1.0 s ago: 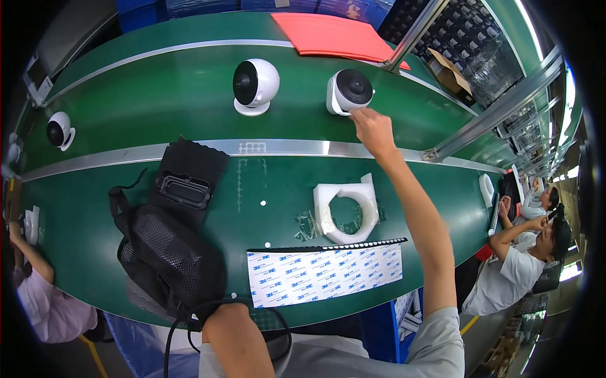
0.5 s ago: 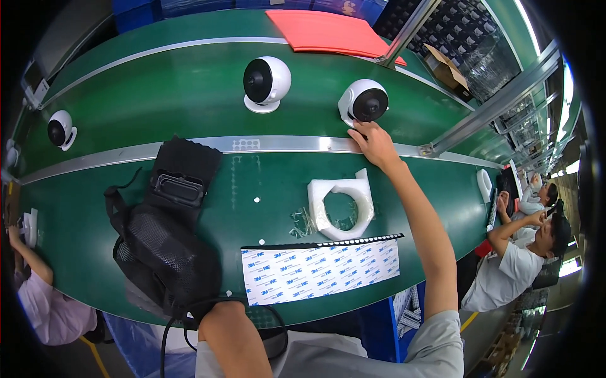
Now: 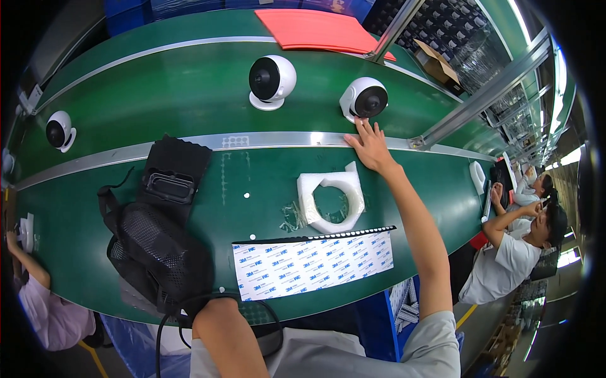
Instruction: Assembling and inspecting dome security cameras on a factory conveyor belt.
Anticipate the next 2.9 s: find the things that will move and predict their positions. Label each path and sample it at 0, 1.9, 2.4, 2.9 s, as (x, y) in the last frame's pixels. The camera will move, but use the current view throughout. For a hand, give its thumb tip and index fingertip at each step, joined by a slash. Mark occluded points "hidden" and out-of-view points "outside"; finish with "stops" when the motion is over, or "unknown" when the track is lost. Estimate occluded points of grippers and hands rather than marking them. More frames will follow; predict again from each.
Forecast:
right hand: (346, 137)/(358, 116) (354, 136)/(366, 123) (353, 138)/(359, 126) (351, 139)/(356, 129)

